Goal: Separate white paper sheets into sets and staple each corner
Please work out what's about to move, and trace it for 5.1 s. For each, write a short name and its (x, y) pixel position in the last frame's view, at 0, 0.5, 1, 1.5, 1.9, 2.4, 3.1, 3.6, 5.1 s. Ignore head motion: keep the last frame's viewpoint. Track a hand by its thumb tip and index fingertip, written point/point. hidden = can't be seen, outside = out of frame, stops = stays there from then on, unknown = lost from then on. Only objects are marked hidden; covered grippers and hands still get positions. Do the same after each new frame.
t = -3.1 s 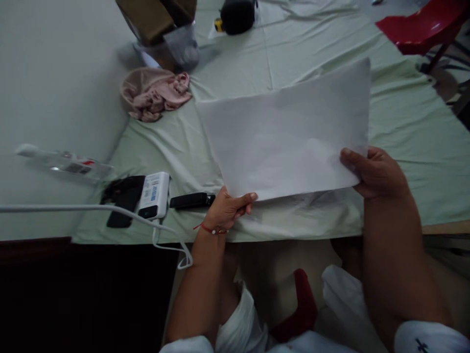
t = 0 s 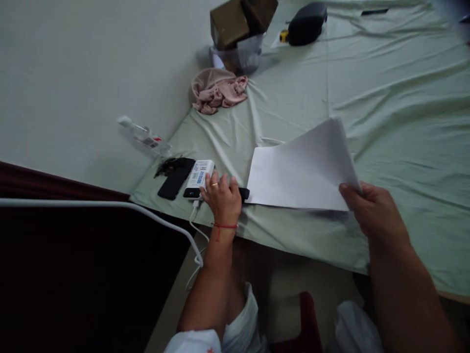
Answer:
stack of white paper sheets: (305, 172) (372, 146) (353, 168) (382, 161) (398, 157) (380, 162) (373, 163) (358, 184) (382, 162)
left hand: (233, 179)/(231, 174) (260, 177)/(266, 166) (301, 180)/(295, 180) (318, 179)/(301, 187) (325, 179)/(310, 185) (298, 165)/(300, 172) (308, 183)/(293, 173) (297, 185)/(288, 178) (315, 187)/(302, 202)
right hand: (339, 187)/(341, 198) (422, 183)/(433, 190) (409, 191)/(409, 188) (438, 187)/(440, 192) (451, 185)/(452, 190) (449, 187)/(451, 181) (427, 194)/(427, 186) (416, 196)/(422, 193) (416, 193)/(419, 190)

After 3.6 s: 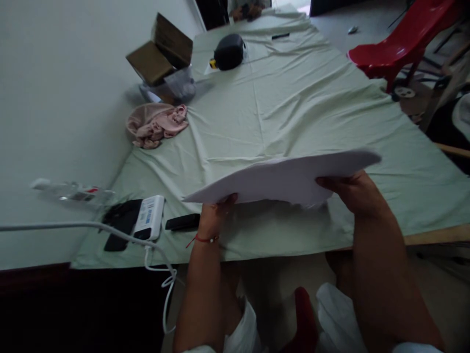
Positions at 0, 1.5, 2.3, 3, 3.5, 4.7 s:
stack of white paper sheets: (281, 180) (288, 159) (281, 162) (268, 166) (272, 164) (255, 178)
left hand: (239, 196)/(230, 192) (242, 195)/(244, 210) (243, 206)/(242, 219) (230, 199)/(233, 219) (222, 206)/(229, 207) (224, 206)/(226, 219)
right hand: (317, 179)/(322, 175) (319, 176)/(324, 172) (313, 175)/(322, 172) (303, 178)/(317, 190) (309, 179)/(322, 189) (305, 186)/(305, 184)

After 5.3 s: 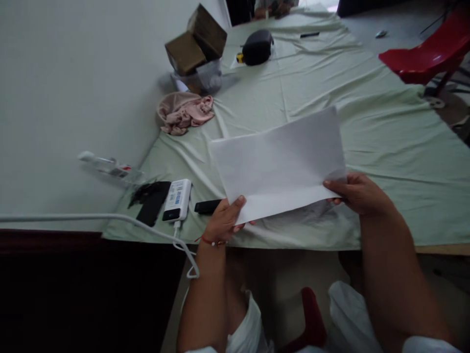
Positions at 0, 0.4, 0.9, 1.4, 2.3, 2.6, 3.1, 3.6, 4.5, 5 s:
stack of white paper sheets: (283, 169) (293, 155) (283, 177) (282, 174) (274, 175) (276, 169) (275, 175) (277, 175) stops
black stapler: (209, 207) (209, 207) (209, 207) (216, 206) (217, 205) (220, 206) (214, 208) stops
left hand: (248, 195)/(248, 209) (208, 188)/(211, 192) (190, 198)/(194, 194) (202, 195)/(211, 192) (211, 195)/(216, 189) (216, 196)/(219, 190) (242, 224)/(232, 202) (122, 277)/(123, 280) (165, 201)/(146, 196) (165, 202)/(139, 196)
right hand: (321, 184)/(327, 188) (315, 180)/(330, 184) (312, 188)/(316, 190) (310, 187)/(311, 188) (304, 187)/(305, 189) (304, 186)/(305, 187) (303, 185)/(302, 190) (304, 186)/(304, 192) (308, 186)/(309, 193) (308, 185)/(309, 191)

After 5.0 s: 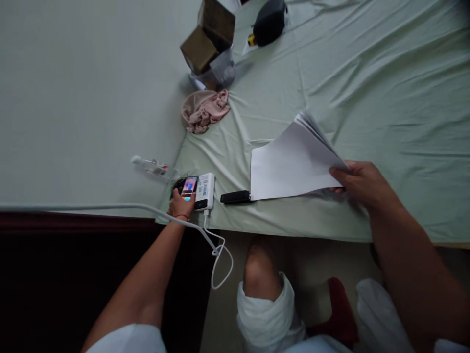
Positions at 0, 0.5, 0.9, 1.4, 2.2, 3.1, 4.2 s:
stack of white paper sheets: (296, 164) (311, 158) (341, 135) (335, 143) (347, 127) (347, 124) (327, 138)
left hand: (196, 194)/(177, 189) (203, 273)/(209, 275) (269, 183)/(271, 180) (279, 168)/(270, 166) (284, 167)/(274, 175) (280, 169)/(273, 175) (253, 167)/(261, 175)
right hand: (329, 171)/(331, 178) (349, 166)/(347, 171) (381, 153)/(381, 153) (377, 151)/(376, 147) (393, 142)/(394, 140) (391, 144)/(399, 142) (372, 150)/(378, 147)

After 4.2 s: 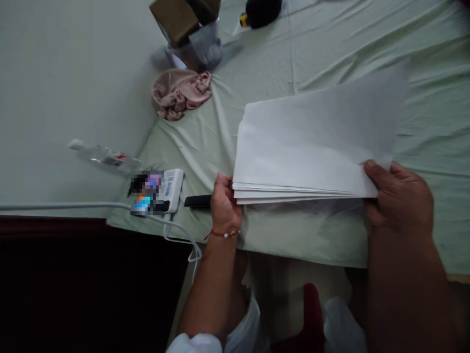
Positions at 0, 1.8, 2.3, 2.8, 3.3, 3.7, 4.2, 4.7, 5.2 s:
stack of white paper sheets: (312, 142) (318, 168) (308, 177) (302, 170) (296, 163) (297, 159) (299, 160) (316, 149) (293, 158)
left hand: (224, 169)/(234, 178) (248, 198)/(239, 191) unknown
right hand: (361, 161)/(368, 158) (365, 193)/(374, 181) (356, 196)/(370, 178) unknown

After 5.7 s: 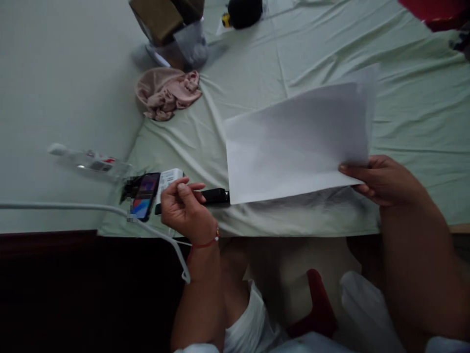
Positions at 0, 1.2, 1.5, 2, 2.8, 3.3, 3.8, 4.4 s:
stack of white paper sheets: (300, 145) (278, 163) (287, 153) (317, 129) (336, 136) (333, 140) (334, 139) (321, 146)
left hand: (183, 183)/(189, 181) (212, 186)/(211, 175) (205, 179)/(201, 171) (240, 167)/(232, 159) (278, 169)/(266, 179) (276, 168)/(268, 177) (275, 169)/(267, 178) (267, 167)/(263, 169)
right hand: (331, 170)/(353, 174) (310, 172)/(314, 178) (330, 159)/(330, 161) (364, 150)/(371, 148) (397, 131)/(398, 151) (386, 134)/(390, 153) (387, 132)/(392, 154) (384, 138)/(386, 149)

